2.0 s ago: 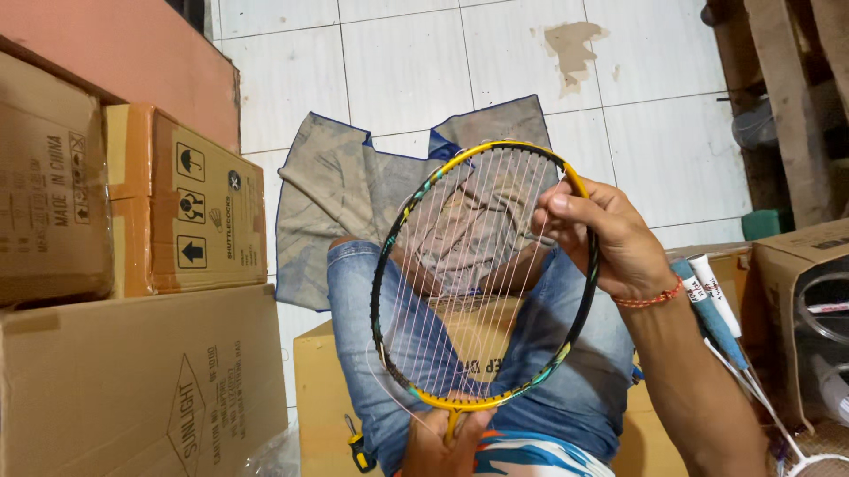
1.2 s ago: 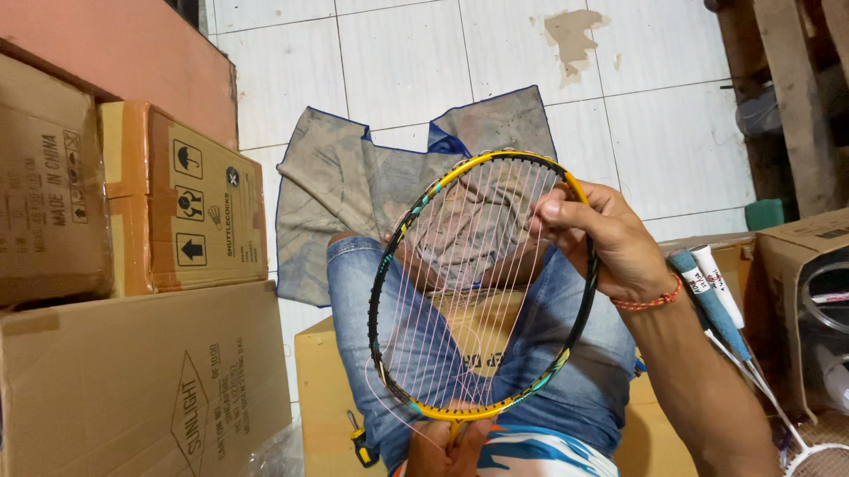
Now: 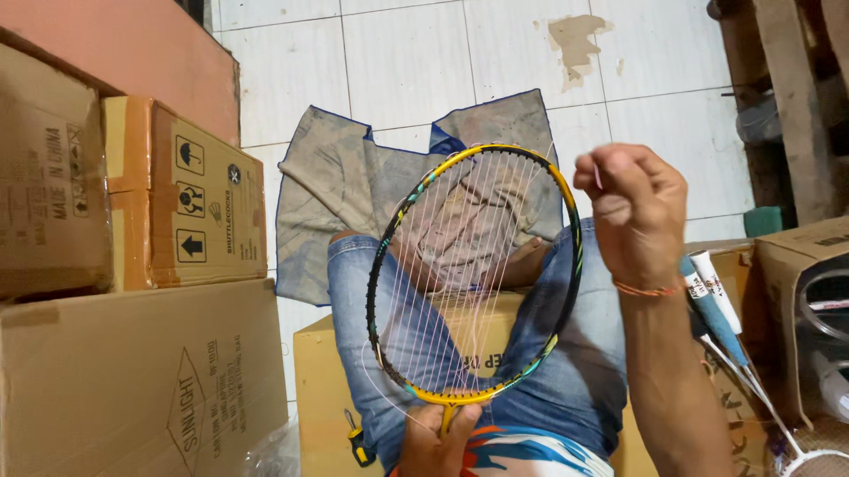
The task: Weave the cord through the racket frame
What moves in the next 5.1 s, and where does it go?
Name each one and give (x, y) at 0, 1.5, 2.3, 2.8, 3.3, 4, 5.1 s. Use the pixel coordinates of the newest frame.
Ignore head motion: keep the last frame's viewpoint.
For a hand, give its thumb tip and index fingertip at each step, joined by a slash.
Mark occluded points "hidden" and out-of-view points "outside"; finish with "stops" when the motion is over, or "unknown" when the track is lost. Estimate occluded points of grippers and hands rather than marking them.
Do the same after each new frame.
yellow and black badminton racket: (451, 401) (456, 295) (472, 310) (468, 308) (459, 289) (397, 279) (318, 290)
thin pink racket string: (472, 274) (466, 181) (486, 182) (482, 182) (481, 163) (398, 144) (300, 157)
left hand: (473, 401)/(481, 398) (482, 301)/(495, 302) (498, 316)/(502, 320) (494, 313)/(499, 309) (482, 298)/(510, 312) (419, 275)/(434, 319) (340, 283)/(366, 298)
right hand: (610, 158)/(598, 158) (490, 355)/(482, 353) (513, 282)/(512, 270) (503, 290)/(496, 286) (533, 322)/(531, 315) (517, 234)/(502, 210) (544, 203)/(546, 191)

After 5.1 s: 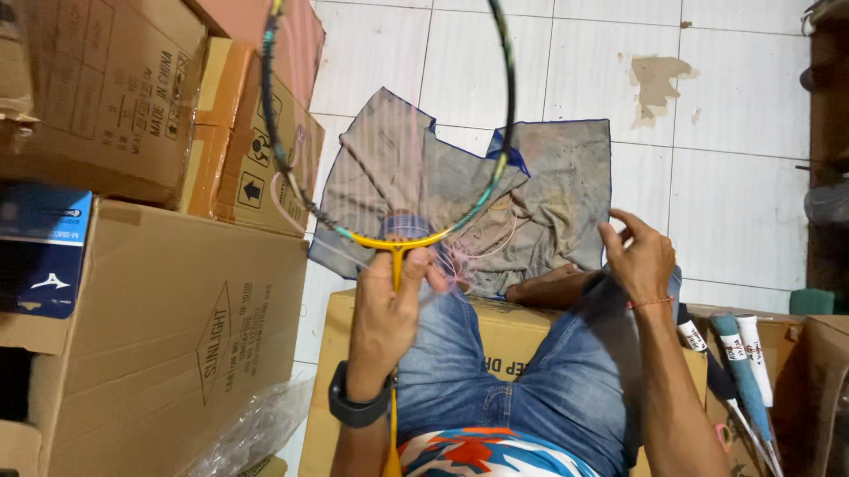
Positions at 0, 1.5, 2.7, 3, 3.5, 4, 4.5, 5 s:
yellow and black badminton racket: (399, 248) (438, 252) (454, 255) (401, 248) (430, 255) (423, 253) (443, 260) (462, 257)
thin pink racket string: (394, 126) (438, 129) (466, 131) (397, 122) (428, 131) (421, 123) (453, 132) (478, 132)
left hand: (424, 245)/(438, 267) (455, 252)/(471, 276) (477, 256)/(474, 285) (426, 244)/(442, 274) (450, 251)/(455, 293) (441, 256)/(457, 279) (466, 260)/(466, 298) (483, 259)/(492, 284)
right hand: (606, 225)/(610, 213) (588, 227)/(589, 217) (538, 231)/(526, 245) (550, 253)/(557, 262) (560, 240)/(562, 258) (554, 231)/(550, 245) (518, 255)/(512, 278) (507, 270)/(508, 301)

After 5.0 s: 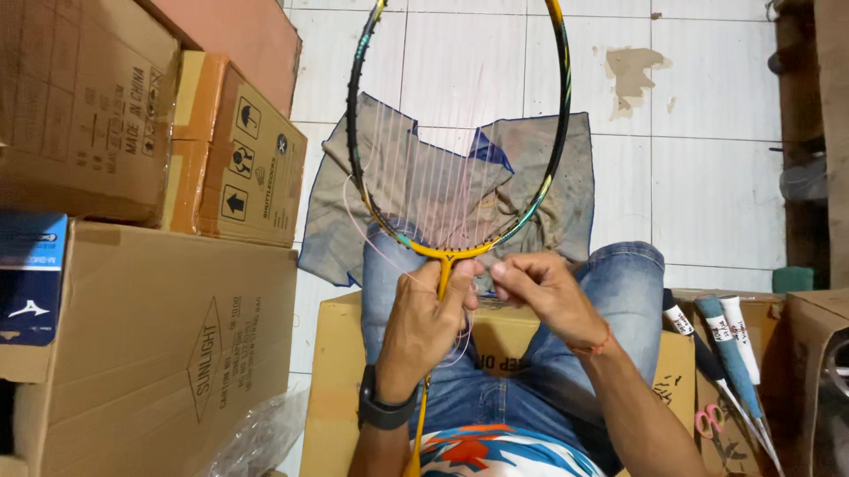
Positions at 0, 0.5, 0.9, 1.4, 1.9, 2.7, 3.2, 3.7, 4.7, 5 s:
yellow and black badminton racket: (447, 257) (452, 255) (395, 248) (419, 249) (415, 252) (510, 254) (535, 249) (530, 254) (488, 270) (490, 281)
thin pink racket string: (455, 133) (462, 133) (386, 126) (419, 126) (409, 131) (547, 131) (588, 132) (579, 136) (523, 152) (531, 157)
left hand: (468, 258)/(478, 282) (474, 250)/(482, 284) (414, 239)/(421, 288) (442, 249)/(446, 294) (431, 248)/(440, 276) (402, 220)/(420, 225) (420, 226)/(381, 152) (529, 256)/(538, 266) (518, 278)/(533, 278) (527, 291)/(537, 293)
right hand: (494, 267)/(497, 297) (517, 239)/(516, 276) (539, 262)/(538, 249) (509, 259)/(501, 271) (535, 237)/(535, 243) (604, 220)/(557, 238) (633, 222)/(585, 237) (623, 228)/(579, 238) (567, 311)/(559, 267) (538, 311)/(530, 310)

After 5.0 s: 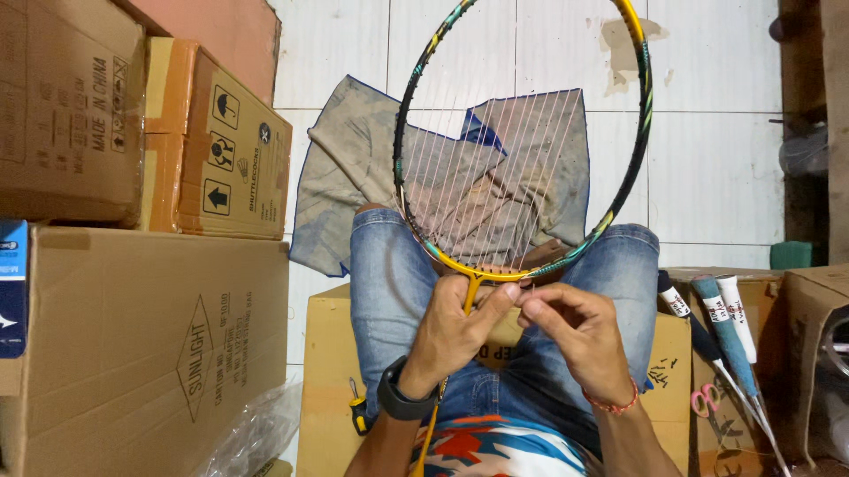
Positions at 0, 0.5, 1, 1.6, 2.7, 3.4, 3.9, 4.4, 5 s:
yellow and black badminton racket: (476, 277) (474, 281) (480, 311) (466, 388) (470, 391) hidden hidden (449, 342) (487, 257)
thin pink racket string: (517, 143) (514, 145) (514, 166) (504, 251) (508, 257) (489, 241) (505, 240) (485, 205) (527, 104)
left hand: (515, 287)/(526, 288) (511, 292)/(522, 288) (510, 321)/(510, 289) (490, 398)/(499, 378) (506, 406)/(511, 392) unknown
right hand: (528, 306)/(520, 305) (533, 300)/(525, 306) (526, 298)/(524, 301) (612, 193)/(599, 198) (630, 172)/(624, 146) (671, 114)/(681, 110) (706, 96)/(725, 66) (602, 128)/(642, 99) (553, 282)/(540, 279)

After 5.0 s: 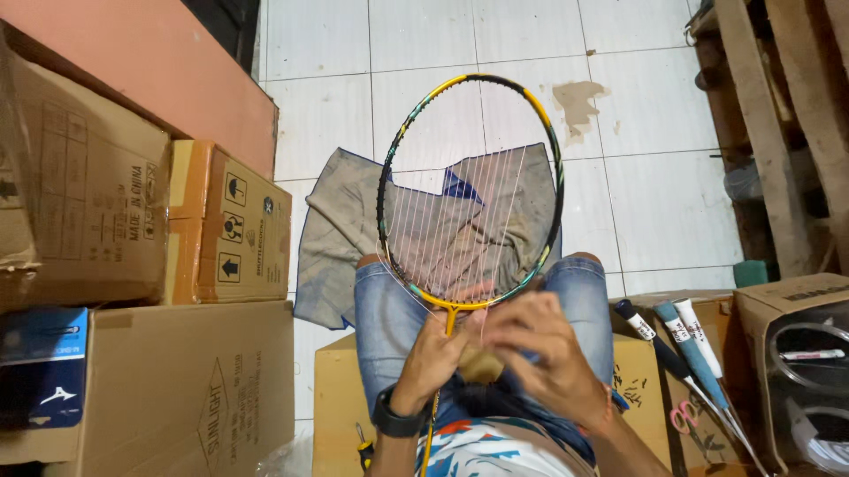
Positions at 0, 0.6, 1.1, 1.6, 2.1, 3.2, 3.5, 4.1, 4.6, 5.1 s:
yellow and black badminton racket: (454, 307) (464, 327) (466, 328) (465, 328) (465, 325) (462, 300) (466, 297) (425, 288) (411, 289) (406, 287)
thin pink racket string: (467, 196) (486, 187) (488, 187) (488, 188) (485, 189) (486, 173) (502, 172) (440, 156) (413, 156) (404, 159)
left hand: (484, 312)/(490, 289) (497, 329)/(509, 309) (498, 329)/(513, 309) (501, 327)/(514, 309) (498, 327)/(509, 301) (498, 305)/(503, 300) (497, 308)/(508, 308) (455, 279)/(453, 311) (440, 293)/(456, 295) (437, 283)/(459, 313)
right hand: (497, 324)/(487, 323) (529, 284)/(528, 277) (529, 284)/(527, 277) (527, 285)/(523, 277) (522, 287)/(521, 278) (525, 290)/(507, 283) (594, 296)/(593, 305) (497, 308)/(497, 299) (493, 288)/(506, 310) (478, 266)/(486, 294)

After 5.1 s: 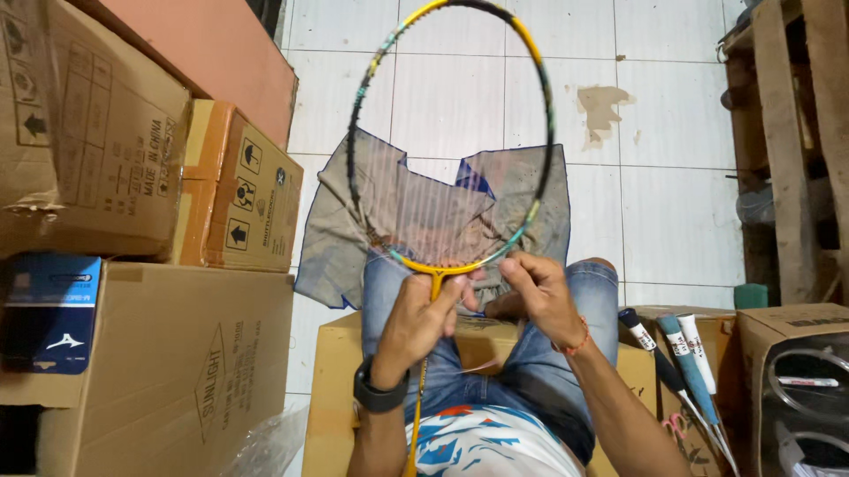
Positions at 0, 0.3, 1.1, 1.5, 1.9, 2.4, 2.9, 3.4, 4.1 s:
yellow and black badminton racket: (438, 272) (374, 269) (431, 271) (447, 265) (402, 260) (395, 262) (390, 272) (375, 266) (389, 258)
thin pink racket string: (448, 143) (358, 137) (440, 138) (459, 141) (395, 135) (386, 138) (378, 140) (355, 131) (382, 131)
left hand: (471, 271)/(487, 304) (404, 269)/(427, 276) (467, 271)/(470, 310) (476, 254)/(481, 293) (429, 260)/(445, 271) (428, 258)/(441, 300) (421, 267)/(438, 309) (405, 264)/(428, 273) (420, 261)/(423, 303)
right hand: (505, 260)/(509, 289) (560, 246)/(564, 245) (516, 258)/(518, 284) (524, 238)/(506, 249) (530, 245)/(534, 225) (531, 250)/(537, 232) (517, 260)/(518, 250) (543, 266)/(547, 277) (545, 235)/(541, 220)

